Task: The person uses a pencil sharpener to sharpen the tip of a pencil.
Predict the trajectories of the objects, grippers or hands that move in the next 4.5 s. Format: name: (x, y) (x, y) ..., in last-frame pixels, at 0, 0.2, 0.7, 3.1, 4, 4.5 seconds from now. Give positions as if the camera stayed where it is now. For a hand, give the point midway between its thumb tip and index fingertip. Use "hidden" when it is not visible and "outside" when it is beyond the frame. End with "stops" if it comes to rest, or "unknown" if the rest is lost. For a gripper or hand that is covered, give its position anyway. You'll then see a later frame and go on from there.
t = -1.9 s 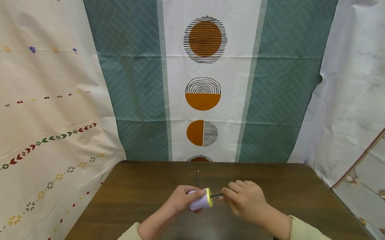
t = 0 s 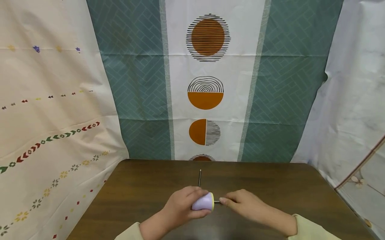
black pencil: (220, 202) (221, 193) (222, 198) (221, 206) (225, 196) hidden
left hand: (208, 204) (204, 195) (210, 201) (212, 207) (208, 197) (209, 203)
right hand: (219, 207) (219, 195) (220, 203) (222, 212) (224, 196) unknown

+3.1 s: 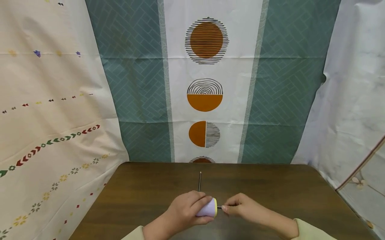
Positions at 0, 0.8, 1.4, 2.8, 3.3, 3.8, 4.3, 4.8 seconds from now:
lavender pencil sharpener with yellow lid: (207, 208) (204, 202) (204, 202) (202, 211) (212, 218) (200, 205) (202, 201) (202, 205)
black pencil: (221, 208) (225, 197) hidden (220, 206) (227, 219) (220, 198) (223, 201) (223, 205)
left hand: (212, 209) (208, 199) (209, 205) (207, 206) (215, 219) (203, 200) (209, 204) (207, 208)
right hand: (222, 214) (223, 198) unknown

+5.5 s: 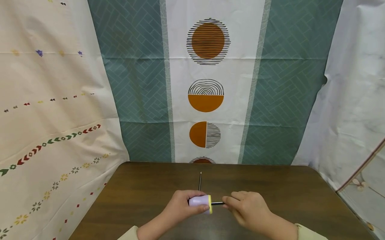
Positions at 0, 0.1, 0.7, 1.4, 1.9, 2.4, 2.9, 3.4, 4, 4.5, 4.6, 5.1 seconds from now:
lavender pencil sharpener with yellow lid: (200, 203) (200, 203) (201, 204) (199, 203) (193, 199) (189, 198) (185, 200) (181, 203) (178, 207) (176, 208) stops
black pencil: (223, 203) (222, 203) (224, 203) (226, 203) (232, 200) (236, 200) (239, 201) (240, 202) (237, 202) (234, 202) (234, 202) (232, 199)
left hand: (206, 204) (206, 204) (206, 205) (204, 205) (199, 201) (194, 200) (191, 201) (187, 204) (183, 207) (181, 208) stops
right hand: (222, 204) (222, 205) (222, 205) (224, 205) (230, 202) (234, 202) (238, 204) (239, 204) (236, 207) (233, 208) (233, 208) (230, 204)

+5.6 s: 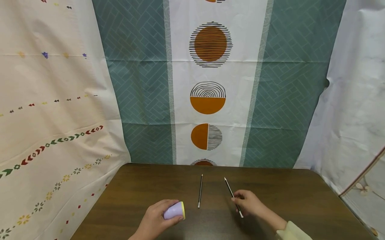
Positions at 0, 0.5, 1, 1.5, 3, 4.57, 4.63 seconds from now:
black pencil: (233, 197) (230, 189) (227, 185) (225, 186) (226, 191) stops
right hand: (230, 200) (228, 191) (225, 189) (223, 189) (222, 193) stops

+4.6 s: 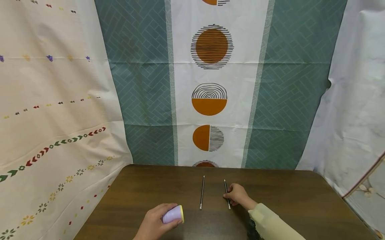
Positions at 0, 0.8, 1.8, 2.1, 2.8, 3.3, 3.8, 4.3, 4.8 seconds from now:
right hand: (225, 196) (225, 196) (226, 193) (223, 191) (214, 186) (210, 188) (207, 190) (203, 191) (201, 193)

